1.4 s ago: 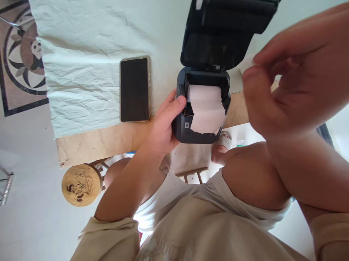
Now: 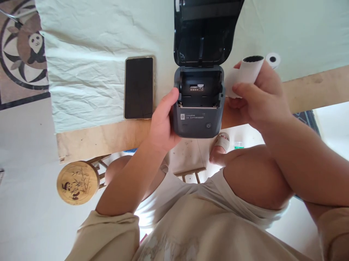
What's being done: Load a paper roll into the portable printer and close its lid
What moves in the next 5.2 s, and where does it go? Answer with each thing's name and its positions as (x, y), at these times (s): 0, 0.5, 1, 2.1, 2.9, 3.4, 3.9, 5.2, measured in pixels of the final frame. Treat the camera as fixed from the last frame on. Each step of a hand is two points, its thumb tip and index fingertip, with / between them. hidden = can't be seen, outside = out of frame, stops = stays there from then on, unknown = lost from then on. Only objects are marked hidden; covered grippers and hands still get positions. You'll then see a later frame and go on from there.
black portable printer: (198, 100) (200, 101) (199, 101) (201, 103) (200, 101) (200, 101) (205, 99) (207, 104)
thin paper roll with wide core: (247, 76) (237, 80) (231, 83) stops
thick paper roll with narrow core: (270, 62) (270, 62) (270, 62) hidden (202, 100) (199, 100) (205, 110) (206, 131)
left hand: (175, 88)/(198, 87) (177, 89)/(202, 91) (175, 89)/(197, 91) (185, 89)/(199, 94) (195, 100)/(191, 89) (197, 103)/(187, 82) (200, 112)/(189, 79) (194, 101)/(195, 87)
right hand: (232, 85)/(232, 74) (224, 95)/(232, 74) (273, 69)/(283, 37) unknown

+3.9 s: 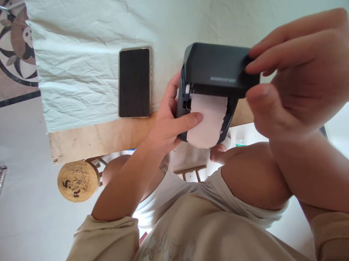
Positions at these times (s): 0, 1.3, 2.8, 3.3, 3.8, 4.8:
black portable printer: (208, 96) (210, 101) (210, 104) (212, 102) (207, 99) (206, 99)
thin paper roll with wide core: (240, 76) (240, 76) (240, 76) (240, 76) (240, 76) (248, 75)
thick paper roll with narrow core: (208, 109) (214, 137) (219, 106) (249, 104) (340, 25) (310, 40)
left hand: (202, 110)/(190, 72) (195, 98)/(197, 81) (201, 92)/(206, 86) (200, 90)/(204, 87) (189, 87)/(198, 89) (184, 86)/(200, 87)
right hand: (248, 93)/(241, 76) (218, 115)/(215, 69) (226, 103)/(221, 94) (250, 120)/(244, 74) (307, 44)/(319, 12) (234, 90)/(245, 51)

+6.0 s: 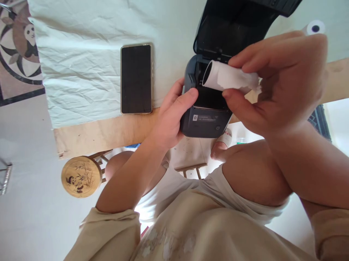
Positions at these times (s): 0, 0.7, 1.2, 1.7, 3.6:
thin paper roll with wide core: (230, 77) (208, 96) (213, 98) (202, 123) (216, 104)
left hand: (197, 81)/(201, 80) (200, 90)/(198, 85) (205, 107)/(196, 75) (195, 90)/(197, 77) (202, 85)/(208, 87)
right hand: (229, 95)/(237, 76) (212, 126)/(214, 120) (262, 68)/outside (234, 101)/(225, 48) (225, 103)/(217, 86)

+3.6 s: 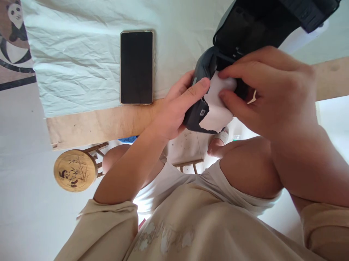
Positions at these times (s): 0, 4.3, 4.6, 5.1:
black portable printer: (215, 88) (214, 85) (214, 81) (211, 82)
thin paper roll with wide core: (222, 91) (257, 56) hidden hidden
thick paper roll with narrow core: (302, 38) (215, 87) (210, 98) (208, 109)
left hand: (208, 73)/(213, 76) (213, 93)/(203, 64) (209, 89)/(199, 73) (210, 93)/(199, 68)

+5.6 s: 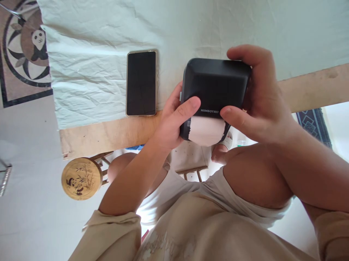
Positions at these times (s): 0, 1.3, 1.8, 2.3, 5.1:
thick paper roll with narrow core: (206, 129) (205, 127) (214, 109) (222, 101) hidden
left hand: (197, 88)/(201, 81) (179, 85)/(196, 95) (190, 82)/(211, 82) (209, 88)/(218, 87) (199, 83)/(207, 86)
right hand: (220, 115)/(225, 57) (218, 123)/(230, 60) unknown

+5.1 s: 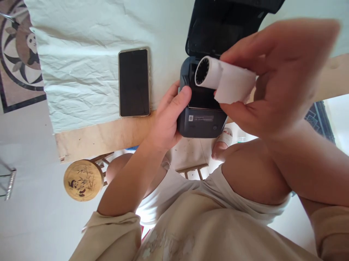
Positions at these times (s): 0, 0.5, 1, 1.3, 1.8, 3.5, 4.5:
thin paper roll with wide core: (225, 77) (204, 95) (207, 119) (203, 122) (203, 128) (214, 95) (281, 54)
left hand: (188, 81)/(198, 84) (198, 94)/(195, 84) (201, 108)/(195, 80) (198, 93)/(196, 85) (202, 99)/(201, 90) (193, 89)/(204, 92) (180, 82)/(200, 86)
right hand: (222, 99)/(221, 67) (207, 123)/(208, 114) unknown

